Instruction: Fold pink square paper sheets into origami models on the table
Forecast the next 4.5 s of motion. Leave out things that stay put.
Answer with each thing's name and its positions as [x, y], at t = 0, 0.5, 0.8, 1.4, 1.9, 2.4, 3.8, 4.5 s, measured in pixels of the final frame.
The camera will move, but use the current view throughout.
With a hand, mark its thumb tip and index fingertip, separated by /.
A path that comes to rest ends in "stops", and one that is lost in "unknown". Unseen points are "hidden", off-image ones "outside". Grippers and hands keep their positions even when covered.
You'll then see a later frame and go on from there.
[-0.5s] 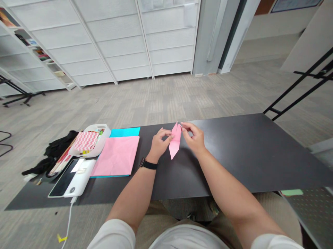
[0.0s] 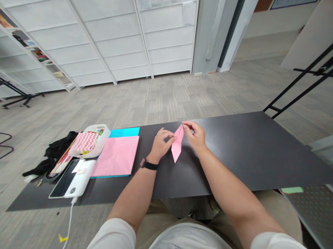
pink origami paper: [177, 142] [178, 139] [173, 133] [169, 130] [171, 127] [169, 129] [168, 133] [179, 136]
left hand: [175, 137]/[175, 138] [177, 139]/[176, 136] [172, 134]/[170, 128] [168, 132]/[167, 129] [170, 133]/[170, 132] [169, 133]/[171, 132] [166, 134]/[170, 130] [173, 136]/[173, 138]
right hand: [185, 126]/[182, 124] [184, 125]/[183, 127] [181, 128]/[180, 121] [171, 135]/[172, 134] [172, 134]/[173, 134] [174, 133]/[173, 134] [175, 136]/[173, 136] [175, 135]/[175, 134]

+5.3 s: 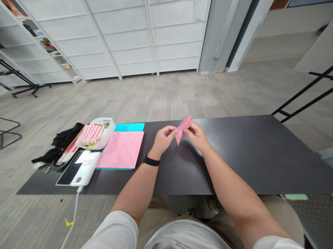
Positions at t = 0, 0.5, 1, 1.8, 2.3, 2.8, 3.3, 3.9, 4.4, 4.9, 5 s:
pink origami paper: [182, 129] [188, 132] [188, 134] [187, 133] [183, 129] [181, 133] [180, 133] [179, 134] [180, 131] [177, 129] [176, 128]

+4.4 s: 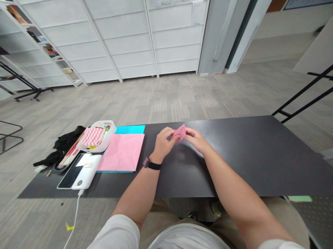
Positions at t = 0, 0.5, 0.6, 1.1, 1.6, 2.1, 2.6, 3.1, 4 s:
left hand: [180, 135]/[177, 137] [178, 134]/[175, 138] [176, 133]/[174, 136] [177, 132]/[176, 132] [180, 135]/[181, 135] [176, 133]/[178, 134] [178, 134]/[175, 132] [175, 130]/[174, 128] [175, 130]/[174, 129]
right hand: [181, 136]/[179, 136] [184, 132]/[185, 134] [184, 132]/[185, 132] [181, 133]/[180, 130] [184, 133]/[180, 132] [183, 136]/[182, 135] [184, 134]/[184, 134] [178, 138]/[176, 128] [183, 133]/[181, 133]

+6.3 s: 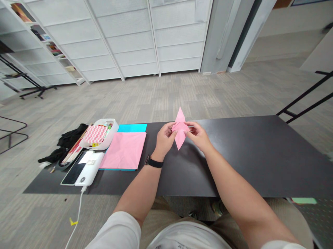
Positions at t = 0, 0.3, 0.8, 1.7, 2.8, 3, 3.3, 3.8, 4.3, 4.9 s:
pink origami paper: [180, 128] [182, 129] [176, 128] [180, 130] [187, 129] [187, 127] [183, 130] [181, 130] [177, 130] [177, 131]
left hand: [177, 131]/[176, 124] [180, 133]/[180, 126] [172, 125]/[172, 128] [172, 125]/[170, 124] [170, 128]/[168, 128] [173, 130]/[167, 122] [180, 136]/[175, 127] [177, 135]/[174, 128] [165, 128]/[165, 122] [171, 129]/[166, 128]
right hand: [184, 131]/[184, 125] [185, 131]/[186, 131] [188, 128]/[185, 127] [187, 128]/[187, 130] [204, 121]/[205, 122] [202, 122]/[203, 123] [194, 125]/[195, 126] [190, 127]/[191, 128] [190, 135]/[188, 127] [190, 131]/[190, 127]

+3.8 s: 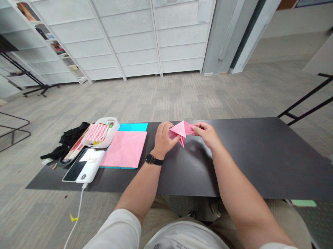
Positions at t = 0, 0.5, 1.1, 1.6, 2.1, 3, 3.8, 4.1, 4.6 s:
pink origami paper: [182, 130] [177, 129] [177, 130] [184, 134] [184, 133] [181, 133] [185, 135] [184, 141] [177, 140]
left hand: [178, 134]/[174, 128] [166, 127]/[166, 122] [171, 128]/[167, 128] [167, 131]/[169, 125] [169, 127]/[169, 129] [163, 124]/[164, 127] [170, 126]/[169, 133] [168, 125]/[168, 128] [158, 120]/[161, 125]
right hand: [191, 127]/[192, 128] [190, 135]/[189, 127] [191, 131]/[190, 127] [200, 122]/[201, 120] [204, 119]/[204, 120] [202, 120]/[203, 123] [205, 119]/[205, 124] [200, 121]/[201, 125] [188, 138]/[188, 130]

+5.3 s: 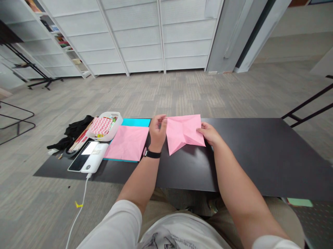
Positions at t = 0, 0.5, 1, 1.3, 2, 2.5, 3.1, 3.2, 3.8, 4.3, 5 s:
pink origami paper: [184, 132] [186, 124] [182, 119] [178, 125] [186, 146] stops
left hand: [167, 121]/[166, 117] [186, 137]/[186, 138] [168, 119]/[167, 123] [161, 116]/[161, 120] [192, 148]/[189, 138] [192, 152]/[191, 139] [182, 144]/[181, 133] [174, 138]/[171, 130] [178, 142]/[176, 133] [170, 152]/[170, 140] [187, 165]/[185, 164]
right hand: [196, 131]/[196, 126] [199, 126]/[202, 118] [198, 125]/[195, 125] [202, 129]/[201, 131] [204, 150]/[206, 149] [194, 140]/[192, 132] [190, 146]/[189, 135] [190, 145]/[189, 135] [190, 145]/[189, 135] [189, 145]/[189, 135] [192, 142]/[190, 133]

